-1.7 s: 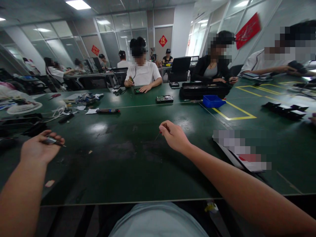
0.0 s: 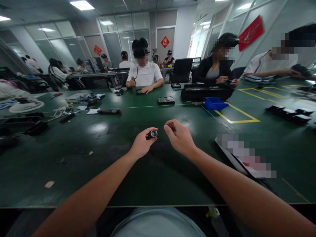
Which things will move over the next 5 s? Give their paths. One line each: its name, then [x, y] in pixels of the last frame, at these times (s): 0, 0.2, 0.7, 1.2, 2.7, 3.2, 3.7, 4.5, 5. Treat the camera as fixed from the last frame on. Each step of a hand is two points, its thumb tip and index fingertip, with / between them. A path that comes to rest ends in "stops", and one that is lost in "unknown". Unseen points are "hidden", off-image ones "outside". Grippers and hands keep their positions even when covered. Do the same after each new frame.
right hand: [165, 126]/[165, 128] [166, 126]/[166, 127] [171, 121]/[170, 124] [171, 122]/[170, 123] [170, 124]/[164, 124] [168, 124]/[165, 125] [173, 118]/[171, 124] [166, 124]/[169, 129] [166, 127]/[164, 130]

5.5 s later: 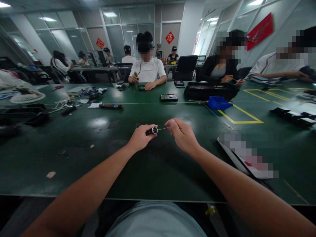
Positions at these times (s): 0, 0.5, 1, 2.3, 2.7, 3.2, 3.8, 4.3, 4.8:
small red-handled screwdriver: [166, 128] [168, 123] [170, 123] [166, 126] [167, 125] [168, 127] [169, 125] stops
black cylindrical part with silver rim: [152, 131] [152, 130] [152, 129] [152, 129] [153, 132] [153, 132] [148, 125] [163, 140] hidden
left hand: [156, 135]/[158, 126] [156, 134]/[158, 125] [156, 133]/[158, 124] [155, 134]/[157, 125] [156, 136]/[158, 127] [155, 137]/[158, 129] [153, 126]/[153, 122] [167, 143]/[170, 141] [173, 143]/[171, 141]
right hand: [171, 122]/[165, 125] [174, 117]/[171, 120] [177, 116]/[174, 119] [170, 122]/[167, 123] [172, 122]/[169, 123] [171, 122]/[169, 124] [172, 121]/[170, 122] stops

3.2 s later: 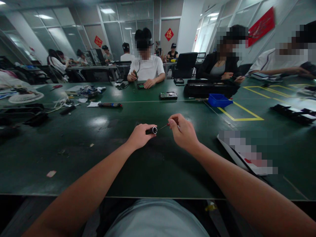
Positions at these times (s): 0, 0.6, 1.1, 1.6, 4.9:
black cylindrical part with silver rim: [152, 130] [147, 123] [162, 138] hidden hidden
left hand: [155, 135]/[157, 127] [152, 125]/[152, 120] [167, 141]/[170, 139] [172, 141]/[171, 139] unknown

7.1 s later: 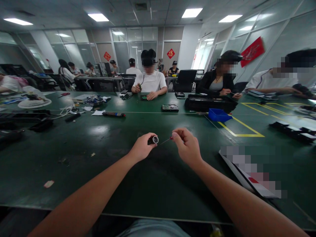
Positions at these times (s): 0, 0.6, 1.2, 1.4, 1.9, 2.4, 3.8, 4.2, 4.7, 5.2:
right hand: [173, 134]/[172, 135] [173, 133]/[173, 134] [171, 134]/[169, 137] [173, 134]/[169, 131] [174, 131]/[171, 132] [180, 126]/[177, 131] [171, 136]/[169, 137] [174, 133]/[169, 130] stops

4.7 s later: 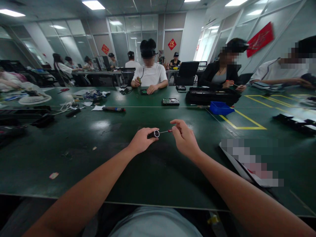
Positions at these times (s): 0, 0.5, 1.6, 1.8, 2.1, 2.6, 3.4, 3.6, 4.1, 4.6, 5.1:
small red-handled screwdriver: [169, 131] [168, 131] [169, 128] [172, 128] [172, 128] [170, 129] [169, 131] [169, 131] [168, 129] [172, 128] [175, 122]
black cylindrical part with silver rim: [154, 134] [155, 135] [154, 133] [155, 133] [155, 134] [155, 135] [155, 135] [155, 135] [154, 134] [154, 134] [149, 126]
left hand: [158, 139]/[159, 130] [158, 139]/[160, 130] [157, 137]/[159, 128] [158, 137]/[161, 129] [158, 138]/[160, 129] [159, 139]/[160, 130] [158, 139]/[160, 130] [158, 139]/[160, 131] [158, 138]/[160, 129] [157, 138]/[160, 130] [153, 128]/[152, 124]
right hand: [173, 127]/[169, 124] [173, 126]/[170, 124] [176, 121]/[173, 125] [178, 120]/[175, 125] [178, 121]/[175, 125] [174, 124]/[172, 127] [172, 126]/[169, 128] [172, 127]/[168, 125] [174, 123]/[171, 126] [179, 121]/[176, 125] [182, 119]/[180, 119]

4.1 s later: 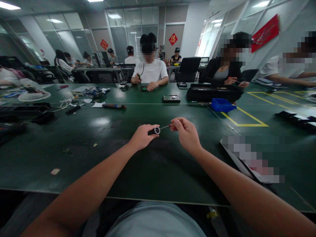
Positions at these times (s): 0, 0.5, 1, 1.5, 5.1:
small red-handled screwdriver: [169, 125] [173, 125] [177, 119] [178, 118] [173, 125]
black cylindrical part with silver rim: [155, 131] [155, 130] [149, 122] [163, 130] hidden
left hand: [158, 135]/[160, 126] [158, 135]/[161, 126] [154, 125]/[153, 120] [166, 133]/[166, 131] unknown
right hand: [175, 120]/[172, 122] [180, 117]/[177, 121] [183, 116]/[181, 116] [186, 115]/[183, 115] [177, 119]/[175, 122]

